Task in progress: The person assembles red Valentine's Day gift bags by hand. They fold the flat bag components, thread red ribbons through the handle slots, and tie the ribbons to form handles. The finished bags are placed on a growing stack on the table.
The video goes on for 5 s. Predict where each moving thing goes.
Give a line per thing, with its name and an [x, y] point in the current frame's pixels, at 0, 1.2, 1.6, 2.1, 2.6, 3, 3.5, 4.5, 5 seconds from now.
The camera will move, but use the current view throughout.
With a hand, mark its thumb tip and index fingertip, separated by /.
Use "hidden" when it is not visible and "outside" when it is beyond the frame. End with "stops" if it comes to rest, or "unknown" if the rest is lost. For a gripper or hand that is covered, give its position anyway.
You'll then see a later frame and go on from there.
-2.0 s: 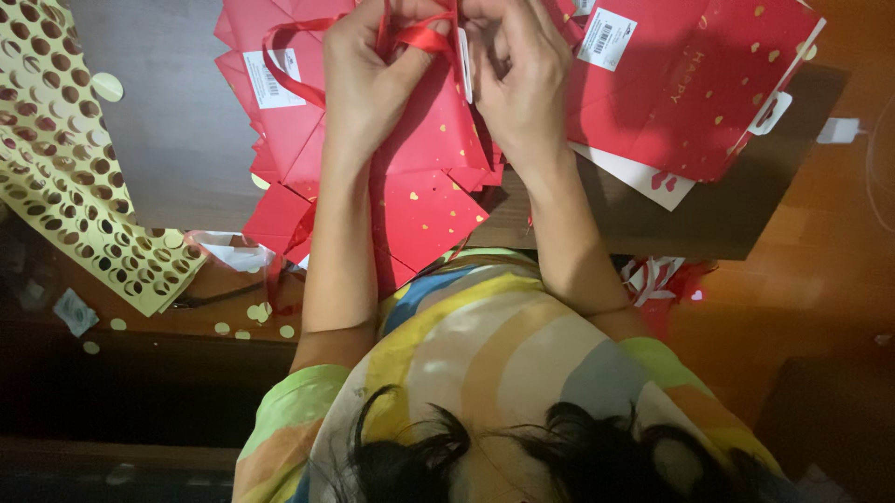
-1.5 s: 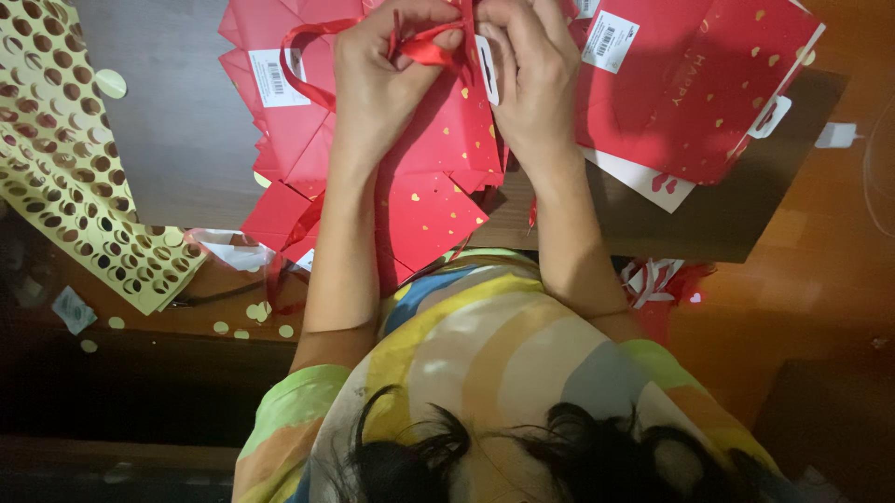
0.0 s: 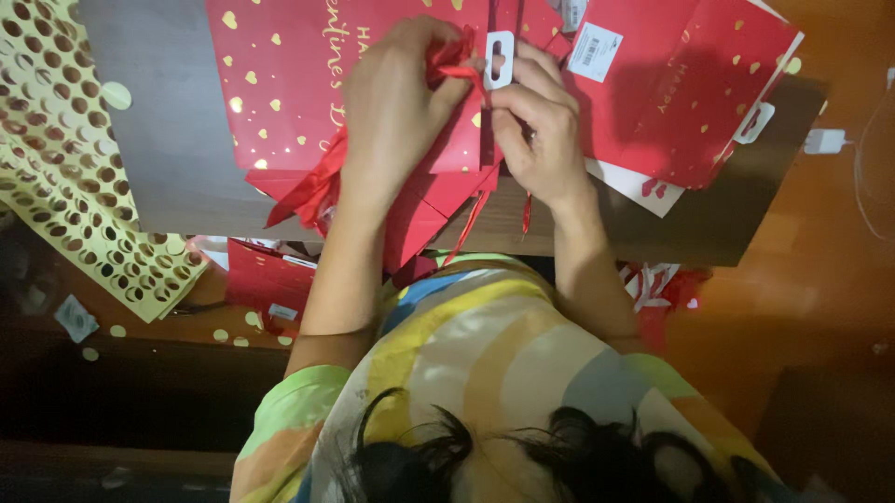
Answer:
red Valentine's gift bag: [350, 73] [353, 75] [358, 82] [359, 91] [362, 95] [361, 92] [367, 84] [380, 62] [377, 67]
bunch of red ribbons: [427, 73] [398, 87] [331, 63] [448, 114] [444, 113] [433, 106] [420, 102] [394, 66] [393, 75]
left hand: [460, 74]/[448, 43] [439, 97]/[432, 89] [361, 65]/[349, 61] [455, 103]/[474, 54] [462, 102]/[470, 70] [458, 102]/[465, 75] [445, 100]/[431, 76] [436, 51]/[427, 48] [437, 68]/[427, 70]
right hand: [502, 108]/[493, 102] [459, 108]/[480, 104] [483, 92]/[498, 99] [485, 87]/[502, 91] [523, 69]/[514, 67] [485, 108]/[479, 73] [493, 94]/[503, 54] [502, 99]/[492, 71] [452, 100]/[469, 78]

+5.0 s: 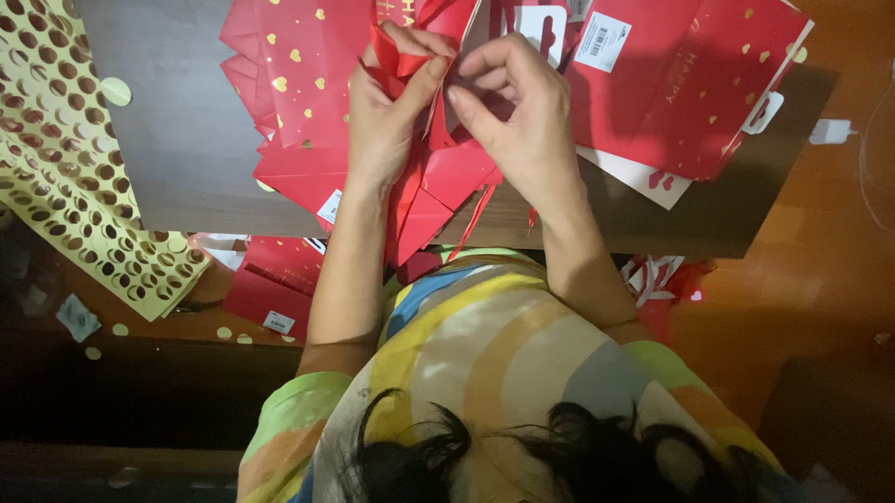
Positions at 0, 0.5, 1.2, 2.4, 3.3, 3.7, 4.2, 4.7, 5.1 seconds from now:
red Valentine's gift bag: [380, 59] [381, 61] [383, 61] [413, 58] [421, 32] [596, 21] [691, 46] stops
red Valentine's gift bag: hidden hidden hidden hidden hidden [412, 113] [412, 113] [406, 112] [461, 115]
bunch of red ribbons: [396, 67] [399, 69] [383, 65] [354, 79] [442, 76] [421, 102] [365, 72] [379, 182] [322, 161]
left hand: [441, 60]/[431, 62] [443, 66]/[432, 63] [415, 47]/[427, 53] outside [463, 94]/[439, 62] [419, 116]/[417, 58] [358, 48]/[386, 53] [422, 169]/[425, 130] [338, 143]/[313, 99]
right hand: [457, 93]/[474, 70] [471, 76]/[483, 70] [489, 65]/[489, 70] [529, 53]/[538, 56] [555, 36]/[565, 39] [704, 80]/[788, 65] [793, 58]/[819, 42] [481, 115]/[521, 85] [588, 90]/[598, 79]

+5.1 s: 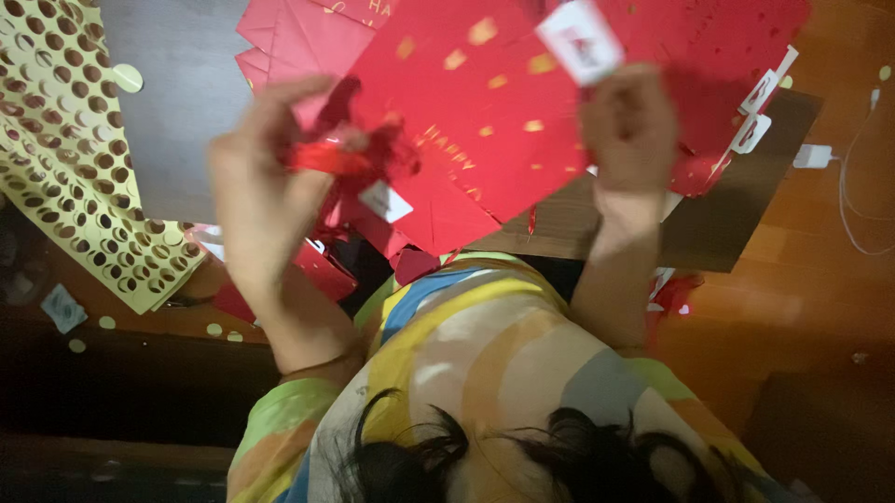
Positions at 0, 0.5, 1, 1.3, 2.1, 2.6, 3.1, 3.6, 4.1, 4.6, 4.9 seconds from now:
red Valentine's gift bag: [468, 119] [417, 128] [407, 91] [400, 87] [384, 80] [356, 79] [389, 56] [373, 73] [369, 75] [364, 77] [362, 81]
bunch of red ribbons: [329, 158] [112, 183] [470, 108] [480, 111] [451, 90] [375, 50] [341, 83] [468, 136] [452, 117] [444, 119] [437, 119]
left hand: [345, 141]/[323, 97] [106, 99]/[113, 46] [507, 92]/[475, 104] [515, 99]/[497, 94] [468, 66]/[461, 70] [373, 28]/[404, 45] [391, 44]/[389, 57] [497, 111]/[507, 58] [463, 94]/[459, 67] [453, 104]/[454, 84] [453, 104]/[448, 85]
right hand: [588, 103]/[599, 93] [570, 91]/[559, 100] [539, 56]/[533, 20] [560, 48]/[546, 26] [502, 113]/[502, 70] [496, 88]/[504, 64] [514, 53]/[527, 69] [501, 71]/[511, 57] [498, 82]/[497, 64] [496, 82]/[502, 60] [489, 86]/[502, 69]

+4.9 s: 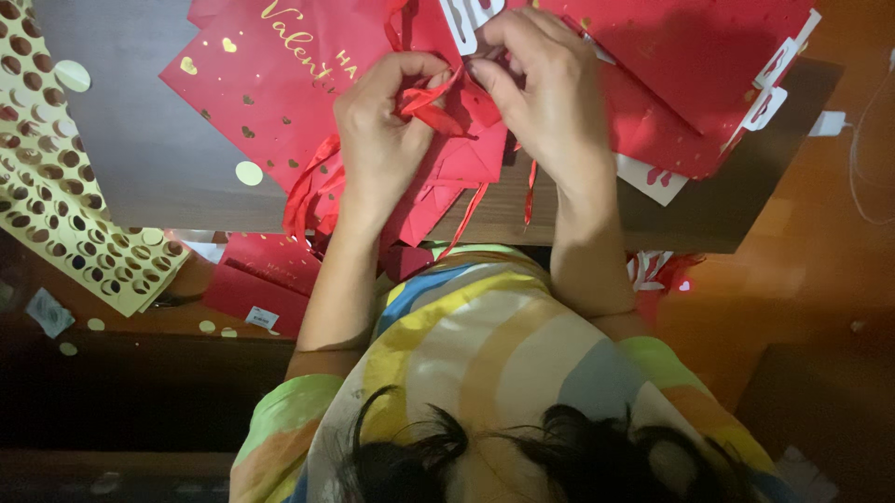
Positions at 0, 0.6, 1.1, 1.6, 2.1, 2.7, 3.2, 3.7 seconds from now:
red Valentine's gift bag: [331, 73] [335, 73] [334, 70] [338, 81] [357, 71] [341, 73] stops
bunch of red ribbons: [422, 103] [424, 99] [409, 104] [381, 83] [316, 122] [406, 66] [391, 65] [393, 68]
left hand: [438, 86]/[432, 65] [445, 82]/[437, 56] [425, 74]/[424, 63] [417, 17]/[401, 8] [377, 84]/[377, 65] [433, 29]/[427, 22] [416, 36]/[414, 39] [411, 37]/[417, 22]
right hand: [478, 65]/[491, 46] [478, 54]/[478, 47] [481, 50]/[487, 46] [472, 57]/[490, 36] [500, 20]/[515, 7] [498, 42]/[473, 13] [452, 41]/[448, 19] [458, 36]/[451, 24]

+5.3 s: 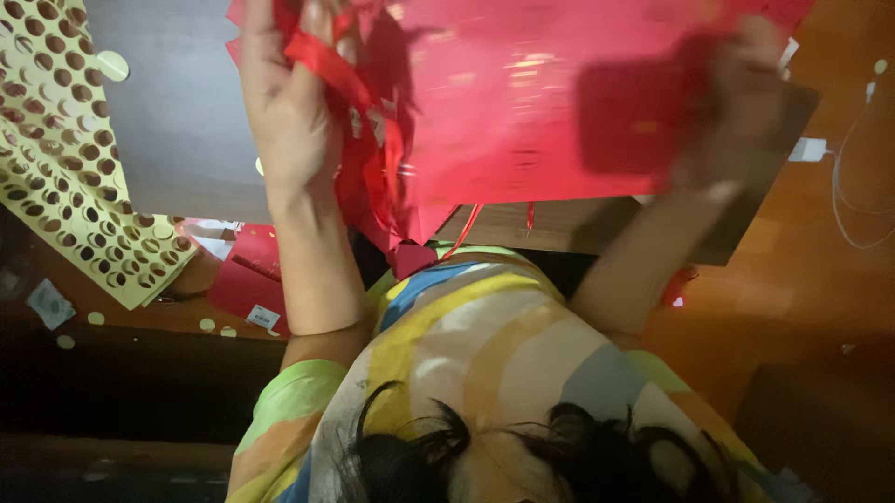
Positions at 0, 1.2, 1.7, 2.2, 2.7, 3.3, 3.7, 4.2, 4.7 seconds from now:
red Valentine's gift bag: [559, 91] [667, 94] stops
red Valentine's gift bag: hidden [384, 59] [364, 51] [372, 53] [374, 58] [369, 61] stops
bunch of red ribbons: [329, 67] [398, 49] [442, 36] [426, 46] [406, 63] [425, 69] stops
left hand: [321, 15]/outside [418, 14]/[421, 25] [467, 10]/[454, 13] [442, 10]/[451, 15] [418, 34]/outside [465, 56]/[446, 43] [465, 73]/[454, 60] [465, 70]/[455, 55] [454, 57]/[443, 52]

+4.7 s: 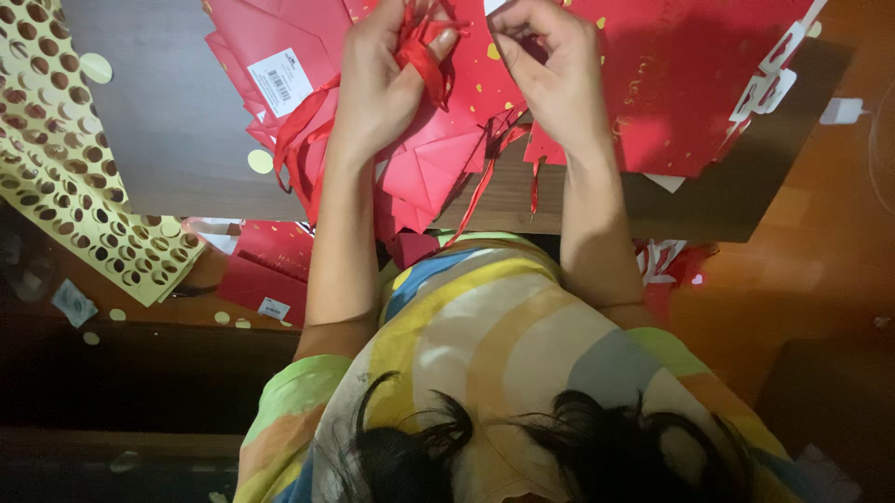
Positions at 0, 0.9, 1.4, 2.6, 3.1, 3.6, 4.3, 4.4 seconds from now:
red Valentine's gift bag: [357, 45] [379, 41] [376, 54] [372, 65] [373, 67] [378, 66] [498, 49] [488, 26]
bunch of red ribbons: [420, 53] [370, 19] [435, 24] [407, 40] [410, 42] [408, 51] [237, 135] [205, 190]
left hand: [447, 34]/[435, 30] outside outside [435, 0]/[429, 6] [438, 11]/[433, 12] [428, 1]/outside [214, 81]/[216, 26] [123, 210]/[95, 120]
right hand: [496, 33]/[497, 29] [496, 22]/outside [494, 13]/outside [477, 23]/[468, 2] [490, 17]/[489, 11] [509, 1]/outside [620, 40]/[632, 18] [598, 60]/[596, 40]

